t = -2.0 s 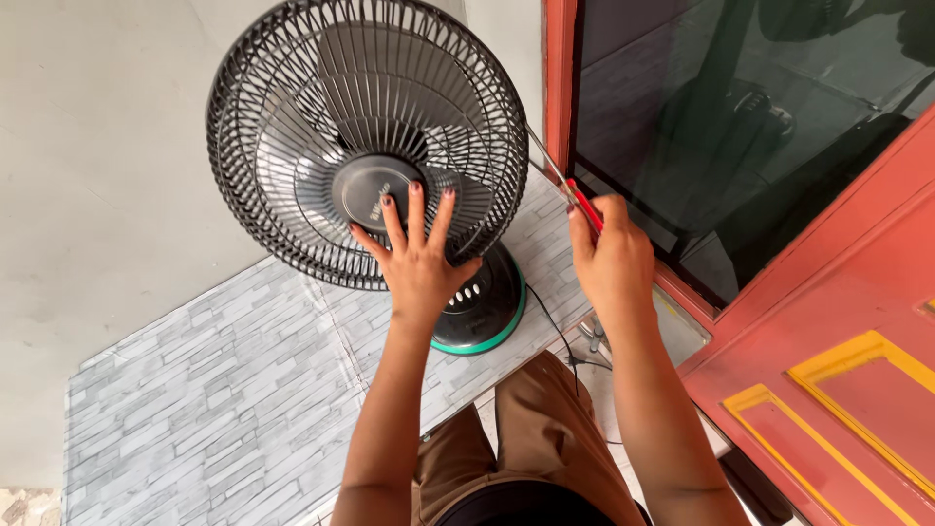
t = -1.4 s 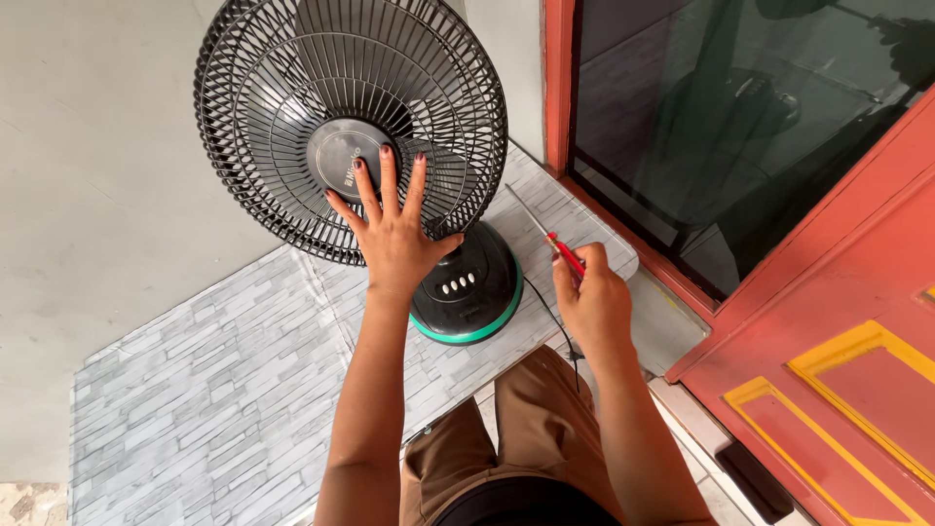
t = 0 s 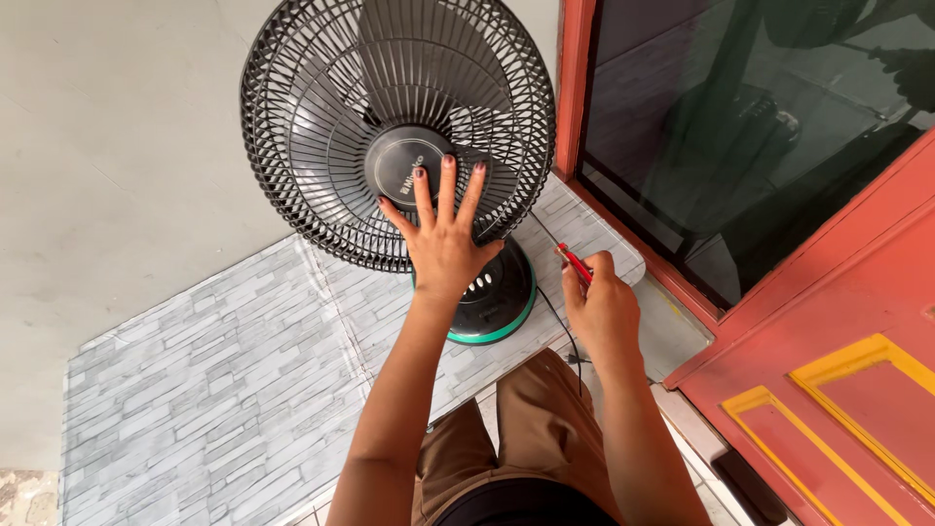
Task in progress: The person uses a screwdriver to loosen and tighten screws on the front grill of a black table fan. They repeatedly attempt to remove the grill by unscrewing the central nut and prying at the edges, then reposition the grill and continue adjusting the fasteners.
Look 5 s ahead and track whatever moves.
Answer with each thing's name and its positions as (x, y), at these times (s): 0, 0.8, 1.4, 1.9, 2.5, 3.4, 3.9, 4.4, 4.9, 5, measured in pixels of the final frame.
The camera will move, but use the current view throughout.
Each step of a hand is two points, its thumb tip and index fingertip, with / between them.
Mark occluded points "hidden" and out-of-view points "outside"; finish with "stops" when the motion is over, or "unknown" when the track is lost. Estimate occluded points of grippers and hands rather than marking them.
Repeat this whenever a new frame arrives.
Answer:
black table fan: (409, 167) (423, 186) (425, 185) (428, 173) (424, 161) (403, 121) (415, 126) (422, 128) (434, 124) (437, 122)
red-handled screwdriver: (562, 250) (569, 252) (568, 255) (562, 252) (561, 241) (552, 208) (553, 208) (561, 205) stops
left hand: (499, 245)/(480, 168) (505, 255)/(491, 182) (486, 279)/(435, 267) (413, 271)/(413, 258) (401, 262)/(415, 261) (387, 232)/(406, 257) (397, 241)/(412, 260) (394, 250)/(414, 248) (409, 249)/(399, 238) (415, 249)/(395, 241)
right hand: (567, 268)/(586, 270) (576, 273)/(595, 276) (570, 275)/(593, 274) (568, 274)/(585, 274) (568, 262)/(590, 245) (566, 226)/(583, 206) (558, 212)/(588, 199) (585, 209)/(589, 195) (588, 218)/(605, 200) (582, 224)/(594, 203)

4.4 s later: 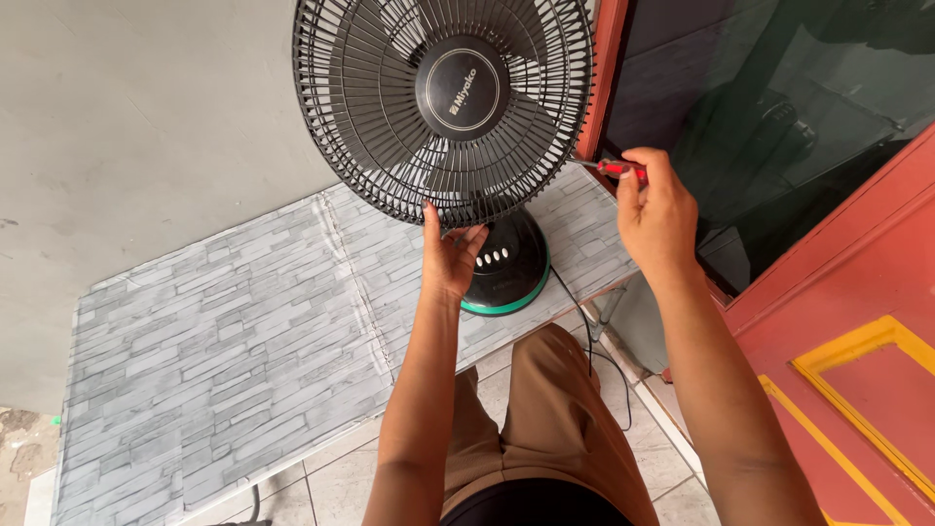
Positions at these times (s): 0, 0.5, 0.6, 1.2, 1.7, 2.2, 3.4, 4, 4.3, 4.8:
black table fan: (462, 89) (475, 85) (478, 84) (475, 85) (465, 90) (462, 92) (482, 94) (480, 97) (479, 97) (479, 89)
red-handled screwdriver: (602, 167) (604, 170) (601, 171) (607, 227) (545, 250) (534, 248) stops
left hand: (427, 207)/(441, 213) (442, 207)/(427, 200) (448, 208)/(423, 203) (447, 206)/(420, 191) (435, 208)/(430, 187) (433, 207)/(431, 187) (450, 211)/(427, 193) stops
right hand: (626, 172)/(630, 159) (626, 183)/(643, 167) (618, 189)/(632, 169) (638, 240)/(641, 238) (566, 267)/(576, 260) (553, 266)/(563, 255) (537, 268)/(553, 263) (552, 267)/(569, 269) (544, 276)/(569, 267) (542, 269)/(567, 265)

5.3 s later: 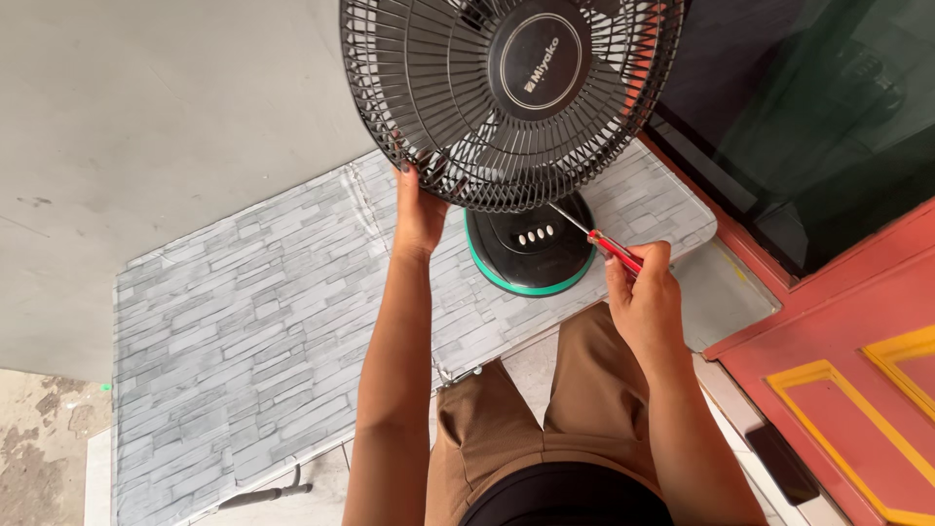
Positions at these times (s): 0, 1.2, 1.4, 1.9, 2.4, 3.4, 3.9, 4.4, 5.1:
black table fan: (539, 60) (579, 44) stops
red-handled screwdriver: (593, 237) (552, 228) (550, 228) (547, 228) (548, 233) (549, 236) (550, 235) (564, 244) (554, 236)
left hand: (403, 167)/(401, 133) (465, 184)/(432, 150) (469, 189)/(430, 151) stops
right hand: (609, 259)/(632, 254) (579, 248)/(605, 233) (581, 247)/(603, 240) (572, 256)/(606, 241) (579, 258)/(604, 252) (573, 256)/(595, 255) (576, 254)/(598, 253) (580, 258)/(588, 242) (567, 250)/(578, 234)

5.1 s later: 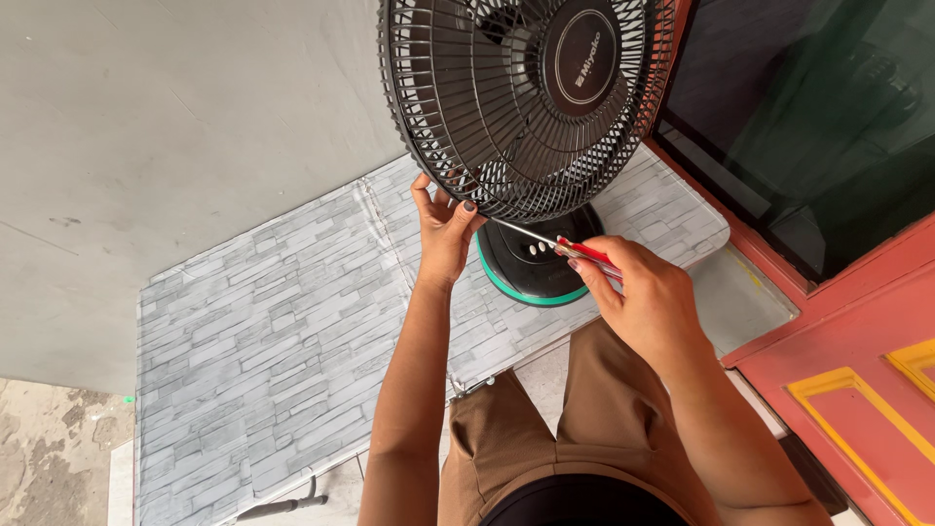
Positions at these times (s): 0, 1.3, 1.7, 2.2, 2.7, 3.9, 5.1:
black table fan: (580, 57) (605, 67) (592, 71) (587, 71) (586, 71) (589, 71) (594, 77)
red-handled screwdriver: (562, 247) (511, 147) (484, 161) (475, 165) (476, 156) (472, 154) (486, 158)
left hand: (474, 202)/(435, 167) (463, 193)/(415, 118) (467, 202)/(405, 122) stops
right hand: (576, 260)/(587, 244) (532, 174)/(547, 141) (519, 194)/(548, 166) (519, 191)/(529, 169) (509, 195)/(533, 149) (504, 187)/(539, 164) (516, 182)/(541, 163)

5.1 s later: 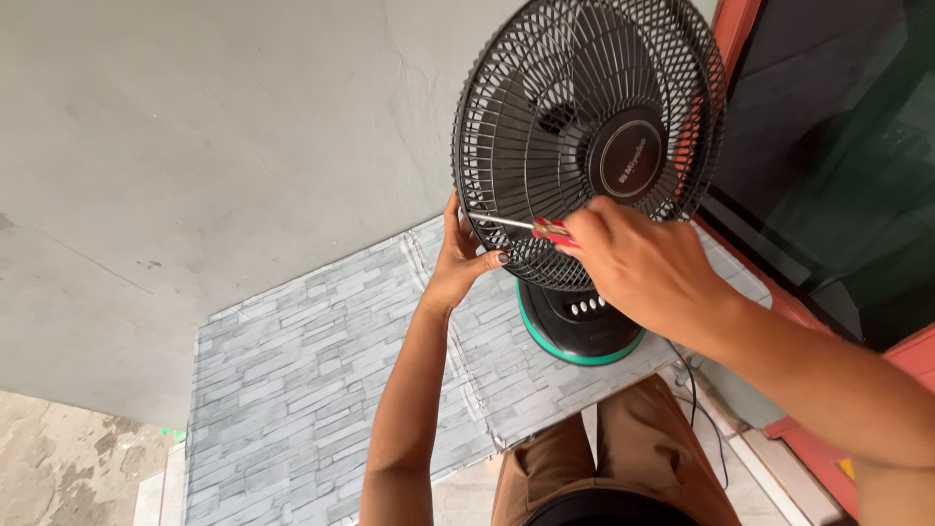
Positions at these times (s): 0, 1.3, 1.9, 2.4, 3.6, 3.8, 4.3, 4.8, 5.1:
black table fan: (627, 156) (605, 170) (599, 180) (594, 181) (617, 168) (621, 172) (612, 191) (616, 210) (615, 212)
red-handled screwdriver: (539, 228) (587, 80) (521, 97) (508, 117) (731, 80) (741, 89) (756, 134) (761, 178) (760, 187)
left hand: (507, 260)/(462, 186) (509, 192)/(443, 140) (515, 200)/(446, 144) (511, 199)/(443, 145) (562, 74)/(458, 20) (577, 93)/(491, 29) (564, 120)/(494, 35) (573, 148)/(503, 57) (573, 158)/(504, 63)
right hand: (563, 248)/(586, 235) (618, 92)/(623, 61) (542, 108)/(544, 77) (536, 129)/(558, 126) (680, 120)/(705, 105) (683, 130)/(709, 107) (683, 158)/(728, 142) (694, 187)/(743, 179) (690, 192)/(747, 184)

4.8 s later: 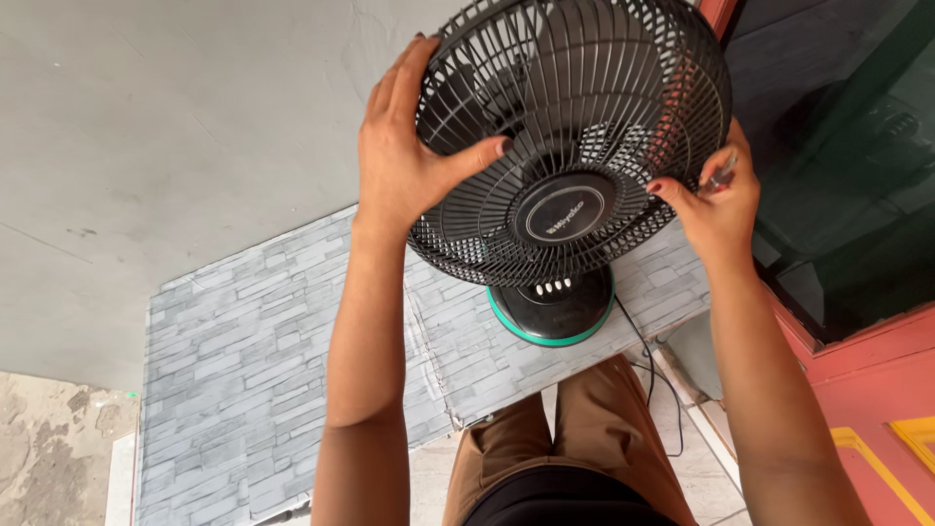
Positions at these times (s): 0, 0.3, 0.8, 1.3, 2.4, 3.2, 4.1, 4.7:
black table fan: (564, 210) (562, 213) (550, 198) (555, 184) (532, 202) (553, 180) (558, 161) (533, 186)
red-handled screwdriver: (722, 177) (720, 187) (731, 200) (740, 198) (706, 188) (717, 161) (715, 165) (722, 192)
left hand: (510, 146)/(428, 38) (509, 157)/(429, 46) (439, 179)/(356, 116) (466, 240)/(400, 200) (453, 238)/(406, 190) (442, 227)/(390, 187) (440, 212)/(386, 180) (419, 212)/(371, 174)
right hand: (652, 184)/(705, 176) (647, 190)/(706, 183) (704, 181)/(698, 194) (693, 193)/(709, 201) (655, 210)/(673, 181) (672, 174)/(686, 164) (677, 160)/(683, 164) (702, 184)/(693, 182)

